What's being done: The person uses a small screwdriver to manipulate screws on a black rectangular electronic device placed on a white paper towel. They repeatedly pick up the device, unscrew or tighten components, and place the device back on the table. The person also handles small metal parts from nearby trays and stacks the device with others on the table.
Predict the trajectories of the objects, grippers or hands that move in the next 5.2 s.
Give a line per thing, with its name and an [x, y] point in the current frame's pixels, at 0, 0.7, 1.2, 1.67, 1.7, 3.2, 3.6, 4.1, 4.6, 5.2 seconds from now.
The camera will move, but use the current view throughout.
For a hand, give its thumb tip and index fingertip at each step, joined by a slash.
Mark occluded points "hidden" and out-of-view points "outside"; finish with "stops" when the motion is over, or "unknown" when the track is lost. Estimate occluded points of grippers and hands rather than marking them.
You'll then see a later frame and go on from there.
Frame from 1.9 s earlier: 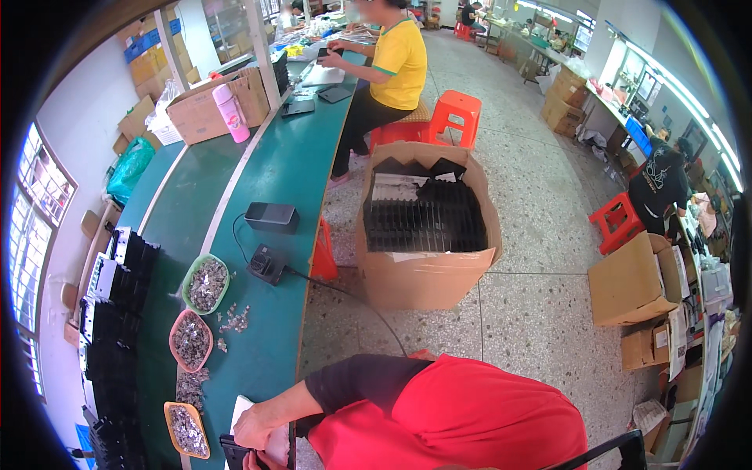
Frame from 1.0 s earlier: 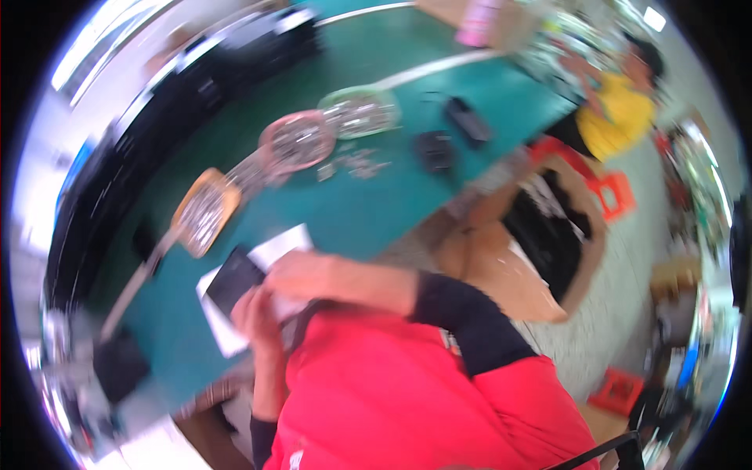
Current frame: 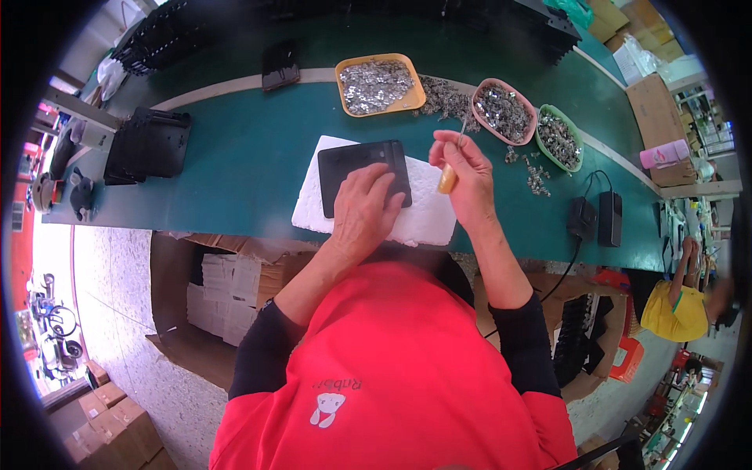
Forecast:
black plastic panel: [362, 176] [361, 179] [363, 177] [363, 178] [363, 179] [377, 174] [386, 132] [423, 113] [446, 138] [554, 5]
small yellow-handled screwdriver: [452, 168] [415, 183] [423, 143] [403, 120] [403, 119] [433, 169] [434, 172] [470, 156] [509, 130] [601, 29]
left hand: [394, 197]/[390, 178] [400, 203]/[396, 181] [404, 202]/[399, 172] [409, 203]/[401, 169] [409, 204]/[401, 170] [363, 214]/[358, 148] [391, 151]/[375, 109] [400, 96]/[431, 110] [428, 94]/[463, 134] [442, 181]/[443, 173]
right hand: [444, 147]/[433, 140] [405, 183]/[402, 170] [407, 145]/[411, 146] [392, 125]/[403, 126] [392, 127]/[404, 127] [426, 168]/[422, 166] [416, 166]/[418, 154] [445, 137]/[447, 127] [485, 136]/[487, 135] [588, 23]/[592, 23]

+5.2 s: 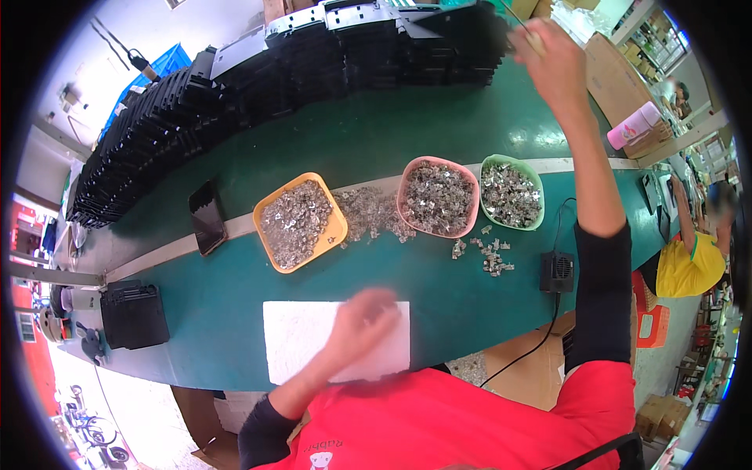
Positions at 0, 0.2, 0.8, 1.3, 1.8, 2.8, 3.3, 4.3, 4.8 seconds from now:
black plastic panel: [461, 29] [463, 7] [449, 32] hidden hidden hidden hidden hidden hidden
black plastic panel: [141, 321] [141, 321] [141, 321] [141, 321] [141, 321] [141, 321] [145, 310] [341, 346] [358, 328]
small yellow-handled screwdriver: [530, 36] [490, 5] [445, 34] [398, 130] [337, 300] [338, 293] [493, 240] [473, 286] [438, 301]
left hand: [389, 310]/[390, 297] [400, 327]/[399, 311] [397, 334]/[401, 317] [401, 325]/[402, 311] [209, 326]/[202, 324] [140, 321]/[131, 321] [134, 319]/[124, 316] [383, 374]/[377, 364] [414, 344]/[405, 337]
right hand: [510, 36]/[516, 32] outside/[490, 1] [451, 34]/[453, 32] [388, 135]/[390, 125] [340, 305]/[341, 300] [337, 291]/[337, 286] [480, 245]/[480, 243] [451, 276]/[452, 274] [412, 299]/[412, 293]

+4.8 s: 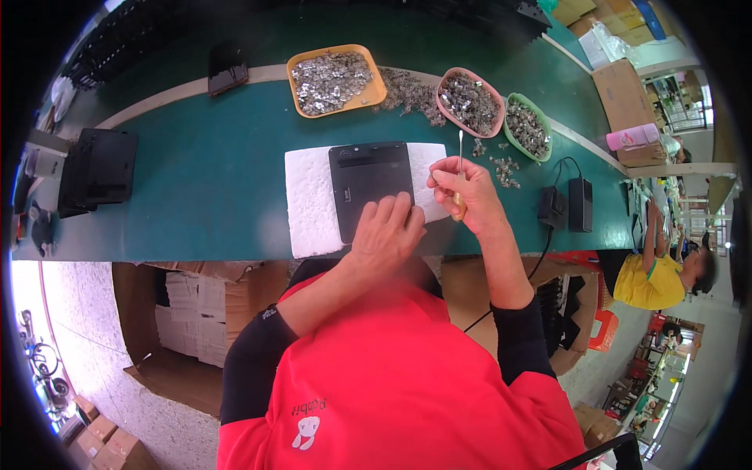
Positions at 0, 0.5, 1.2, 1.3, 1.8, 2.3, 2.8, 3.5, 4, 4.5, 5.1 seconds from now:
small yellow-handled screwdriver: [459, 182] [512, 204] [473, 197] [470, 192] [450, 197] [436, 165] [429, 152] [428, 157] [434, 147] [426, 144] [412, 177]
small metal clip: hidden hidden [440, 203] [438, 199] [411, 199] [412, 179] [411, 162] [409, 163] [407, 154] hidden hidden
left hand: [417, 233]/[414, 218] [474, 280]/[472, 275] [412, 204]/[416, 196] [404, 199]/[407, 190] [401, 200]/[401, 206] [398, 198]/[387, 176] [401, 219]/[390, 174] [403, 221]/[391, 175] [402, 214]/[388, 172] [400, 207]/[388, 160] [401, 210]/[388, 159]
right hand: [435, 173]/[433, 171] [491, 188]/[486, 185] [443, 207]/[443, 197] [440, 202]/[438, 192] [422, 198]/[417, 192] [418, 174]/[417, 181] [416, 159]/[420, 164] [413, 159]/[419, 160] [408, 155]/[412, 153] [412, 150]/[414, 146] [420, 189]/[413, 167]

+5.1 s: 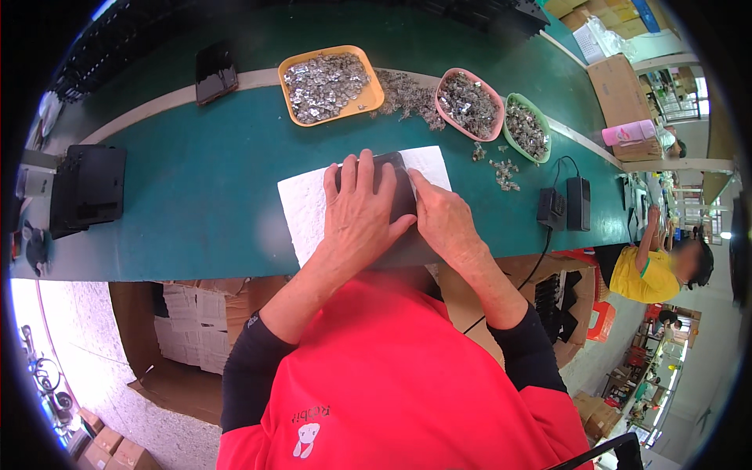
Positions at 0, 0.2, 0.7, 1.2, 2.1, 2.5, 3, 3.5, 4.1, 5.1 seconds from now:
black plastic panel: [378, 202] [379, 201] [379, 204] [378, 202] [382, 203] [387, 228] [384, 226] [386, 226] [391, 227] [402, 222]
small yellow-handled screwdriver: [412, 183] [412, 183] [408, 182] [414, 180] [410, 174] [395, 191] [393, 194] [393, 194] [406, 190] [386, 193]
white foam block: [365, 206] [365, 206] [365, 206] [365, 206] [369, 206] [376, 229] [377, 229] [377, 229] [377, 229] [396, 221]
left hand: [403, 217]/[389, 167] [402, 217]/[389, 167] [396, 219]/[387, 167] [399, 219]/[386, 166] [399, 213]/[386, 165] [390, 224]/[372, 189] [390, 224]/[373, 193] [386, 222]/[376, 195] [392, 222]/[373, 194] [387, 229]/[377, 194]
right hand: [421, 195]/[414, 172] [417, 206]/[414, 173] [414, 206]/[415, 172] [421, 205]/[424, 186] [418, 200]/[414, 183] [412, 213]/[400, 183] [406, 220]/[398, 182] [395, 212]/[398, 187] [418, 209]/[409, 188] [399, 220]/[393, 188]

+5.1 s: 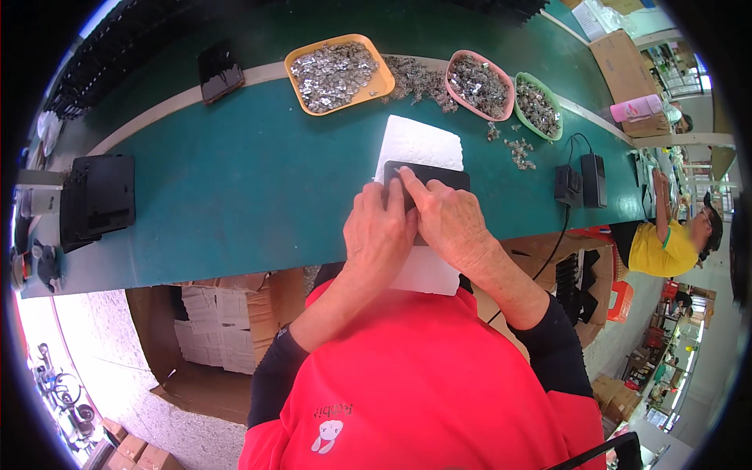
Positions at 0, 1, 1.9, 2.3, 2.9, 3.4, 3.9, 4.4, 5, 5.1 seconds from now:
black plastic panel: [423, 206] [425, 200] [426, 202] [426, 203] [421, 195] [423, 199] [421, 199] [416, 194] [412, 178] [412, 178]
small yellow-handled screwdriver: [404, 177] [413, 174] [412, 171] [412, 174] [414, 163] [429, 106] [409, 96] [458, 119] [449, 160] [447, 160]
white foam block: [417, 204] [419, 206] [419, 206] [419, 206] [419, 206] [419, 206] [414, 202] [411, 202] [408, 181] [408, 181]
small metal contact piece: hidden hidden hidden hidden hidden hidden hidden [432, 131] [418, 159] [414, 158]
right hand: [419, 204]/[411, 172] [428, 199]/[419, 169] [431, 201]/[418, 164] [424, 199]/[419, 170] [432, 181]/[423, 162] [422, 109]/[420, 107] [413, 103]/[414, 105] [431, 121]/[430, 122] [420, 151]/[419, 150] [415, 153]/[414, 152]

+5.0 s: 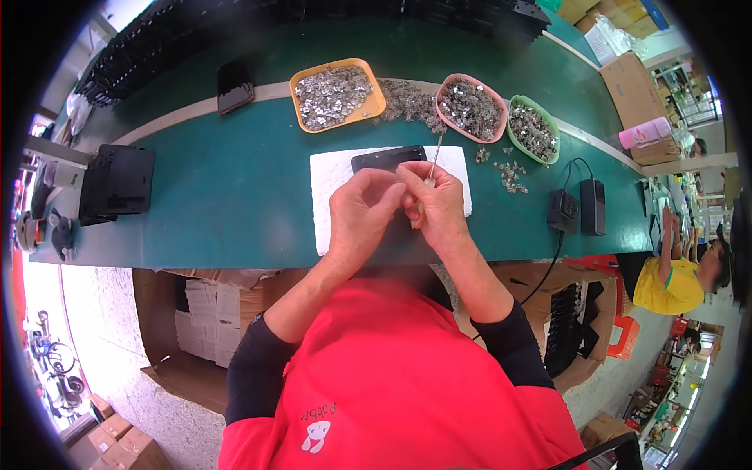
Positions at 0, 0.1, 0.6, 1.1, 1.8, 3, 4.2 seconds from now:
black plastic panel: [394, 194] [394, 194] [394, 194] [376, 206] [373, 210] [383, 211] [369, 222]
small yellow-handled screwdriver: [430, 179] [428, 178] [452, 166] [428, 184] [414, 184] [406, 197] [404, 200]
small metal contact piece: [399, 176] [396, 175] hidden hidden hidden [360, 176] [355, 179]
left hand: [398, 188]/[396, 176] [394, 187]/[393, 173] [380, 190]/[379, 183] [355, 178]/[355, 176] [357, 170]/[358, 174] [360, 168]/[352, 183] [358, 176]/[348, 186]
right hand: [401, 168]/[402, 168] [396, 170]/[397, 170] [436, 174]/[445, 153] [416, 185]/[418, 174] [401, 188]/[406, 169] [399, 188]/[407, 188] [396, 193]/[405, 192]

